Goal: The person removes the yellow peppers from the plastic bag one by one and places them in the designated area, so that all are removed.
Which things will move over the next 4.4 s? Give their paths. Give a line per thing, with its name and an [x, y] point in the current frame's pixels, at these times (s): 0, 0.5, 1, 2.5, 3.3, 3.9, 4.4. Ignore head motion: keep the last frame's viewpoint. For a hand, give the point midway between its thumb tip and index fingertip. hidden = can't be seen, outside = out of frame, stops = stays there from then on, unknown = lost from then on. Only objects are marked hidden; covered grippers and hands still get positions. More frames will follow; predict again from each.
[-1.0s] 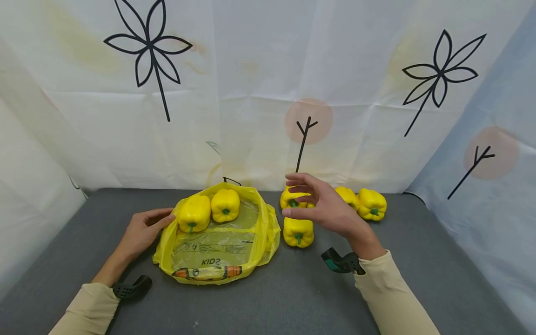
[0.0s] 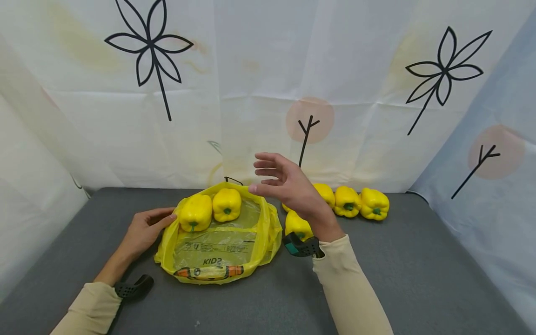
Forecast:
right hand: [252, 172] [242, 170] [235, 178] [228, 194] [228, 196] [226, 199] [227, 201]

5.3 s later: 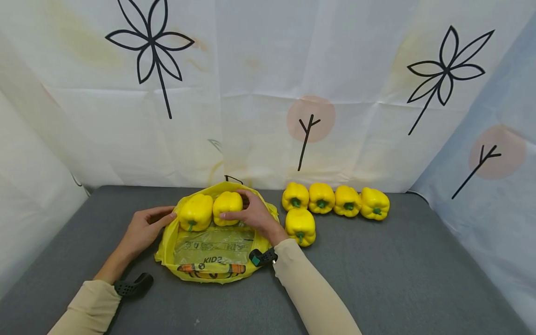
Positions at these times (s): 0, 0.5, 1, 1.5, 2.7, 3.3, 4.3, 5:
yellow bell pepper: [228, 208] [228, 208] [228, 205] [228, 200] [230, 185] [247, 189] [293, 203] [321, 205]
right hand: [226, 201] [227, 202] [226, 199] [227, 195] [229, 182] [245, 184] [292, 199] [319, 200]

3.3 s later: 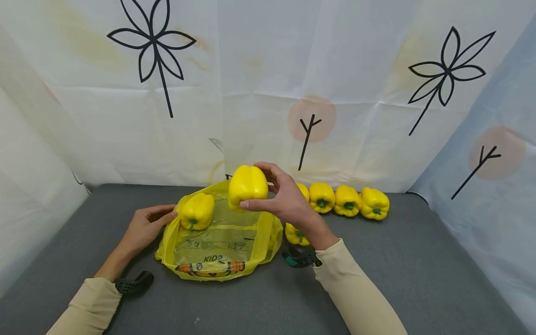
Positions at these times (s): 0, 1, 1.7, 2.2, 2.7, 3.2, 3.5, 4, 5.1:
yellow bell pepper: [248, 188] [294, 203] [321, 205] [343, 202] [340, 213] [335, 221] [333, 226] stops
right hand: [247, 183] [293, 199] [320, 200] [342, 196] [341, 207] [335, 216] [333, 220] [329, 222] [328, 220]

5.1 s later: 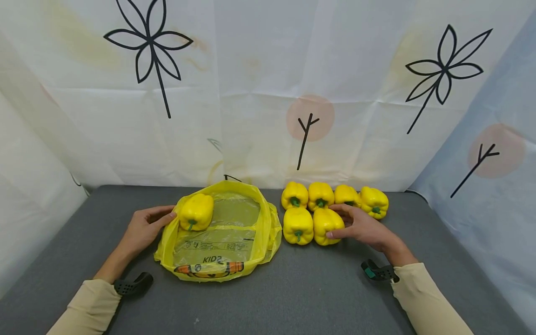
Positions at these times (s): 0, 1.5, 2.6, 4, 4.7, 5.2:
right hand: [327, 220] [327, 220] [330, 218] [332, 205] [318, 200] [303, 193]

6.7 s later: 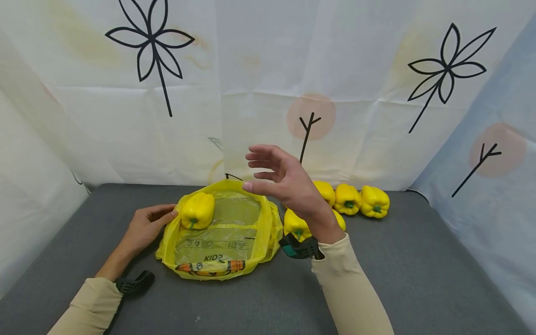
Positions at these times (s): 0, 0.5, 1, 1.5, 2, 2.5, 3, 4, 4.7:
right hand: [247, 167] [231, 165] [219, 165] [213, 175] [206, 189] [203, 199] [202, 202] stops

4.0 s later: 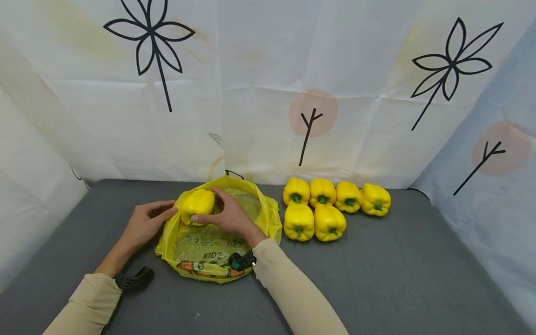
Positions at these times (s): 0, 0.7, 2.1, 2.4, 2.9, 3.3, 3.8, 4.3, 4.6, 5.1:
yellow bell pepper: [198, 207] [199, 205] [199, 181] [196, 181] [202, 176] [219, 177] [242, 181] [273, 187] [292, 190] [315, 195]
right hand: [200, 202] [201, 201] [204, 176] [201, 175] [206, 172] [223, 174] [245, 176] [276, 183] [294, 186] [317, 191]

